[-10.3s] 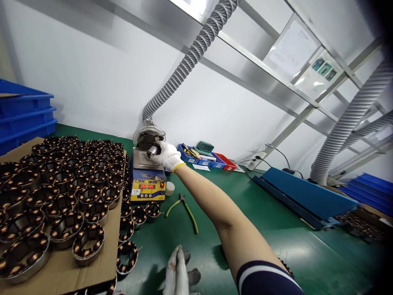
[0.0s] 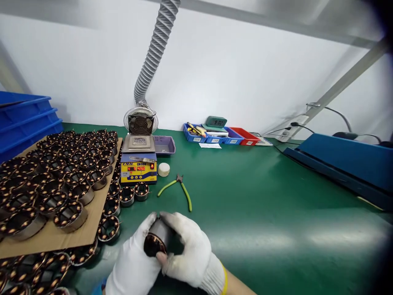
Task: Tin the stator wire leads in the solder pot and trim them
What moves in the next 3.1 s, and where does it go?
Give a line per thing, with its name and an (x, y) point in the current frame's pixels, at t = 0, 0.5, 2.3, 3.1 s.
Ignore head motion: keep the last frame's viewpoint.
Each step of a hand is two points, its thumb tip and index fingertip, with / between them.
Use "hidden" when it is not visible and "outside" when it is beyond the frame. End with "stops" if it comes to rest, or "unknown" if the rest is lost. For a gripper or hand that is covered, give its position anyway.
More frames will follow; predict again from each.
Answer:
copper-wound steel stator: (157, 238) (172, 215) (136, 126) (140, 119)
left hand: (156, 242)/(153, 215) (139, 222)/(142, 220) unknown
right hand: (159, 253)/(160, 213) (173, 227)/(173, 197) (137, 136)/(134, 122) (136, 129)/(137, 115)

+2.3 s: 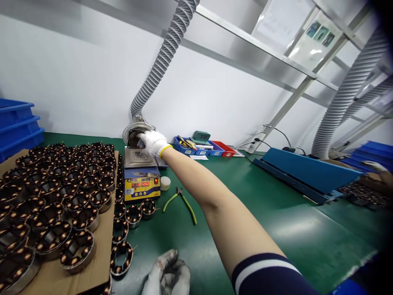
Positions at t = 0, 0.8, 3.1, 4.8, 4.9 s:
copper-wound steel stator: (142, 142) (152, 137) (165, 265) (149, 142) (149, 141)
right hand: (142, 151)/(138, 138) (147, 146)/(147, 132) (164, 246)/(156, 230) (146, 150)/(148, 138) (147, 148)/(148, 137)

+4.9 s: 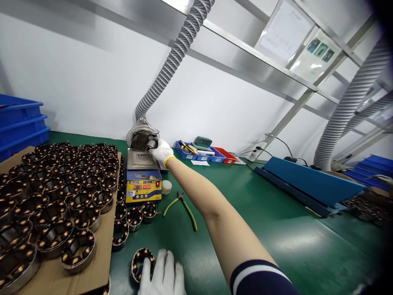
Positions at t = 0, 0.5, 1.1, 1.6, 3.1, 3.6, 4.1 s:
copper-wound steel stator: (152, 143) (163, 144) (219, 228) (225, 229) stops
copper-wound steel stator: hidden (145, 264) (167, 273) (172, 274) (195, 243) (194, 246) (194, 249)
right hand: (150, 151)/(152, 140) (158, 148)/(161, 140) (223, 220)/(220, 215) (182, 289)/(172, 253) (198, 260)/(196, 228) (198, 267)/(198, 231) (197, 272)/(198, 232)

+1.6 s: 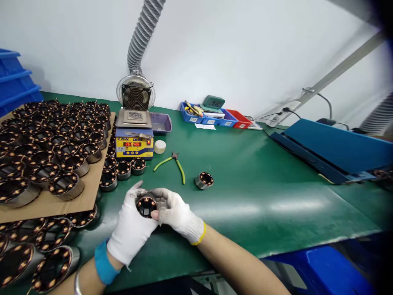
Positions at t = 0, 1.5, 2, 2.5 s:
copper-wound steel stator: (146, 207) (170, 188) (168, 190) (167, 192)
left hand: (155, 211)/(142, 186) (154, 222)/(151, 231) unknown
right hand: (150, 216)/(149, 194) (168, 199)/(176, 177) (167, 204)/(176, 179) (165, 207)/(175, 180)

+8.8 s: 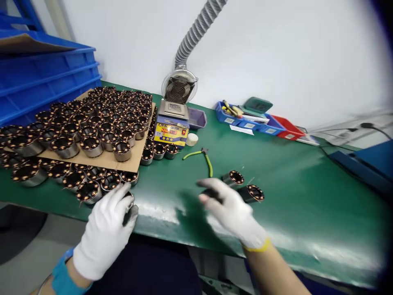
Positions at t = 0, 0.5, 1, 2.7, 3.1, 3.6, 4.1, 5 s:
copper-wound steel stator: (127, 208) (144, 191) (157, 176) (176, 169) (176, 171) (195, 94) (179, 96) (188, 100)
left hand: (135, 204)/(136, 199) (173, 192)/(161, 170) (191, 179)/(184, 161) (184, 171)/(173, 180) (190, 172)/(179, 171) (194, 192)/(190, 178) (192, 194)/(191, 175) (183, 172)/(175, 155)
right hand: (207, 193)/(204, 182) (183, 177)/(177, 177) (188, 173)/(184, 169) (193, 169)/(202, 156) (194, 167)/(202, 154) (193, 96)/(201, 84) (175, 97)/(180, 84) (181, 96)/(189, 85)

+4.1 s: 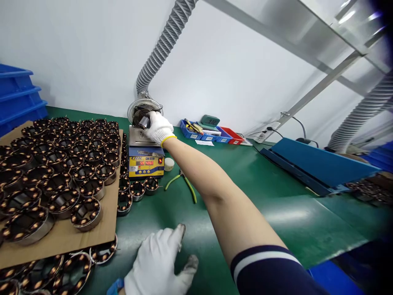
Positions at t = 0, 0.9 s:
copper-wound steel stator: (146, 121) (157, 126)
left hand: (189, 254)/(182, 227) (172, 226)/(159, 203)
right hand: (145, 130)/(147, 117) (153, 133)/(158, 121)

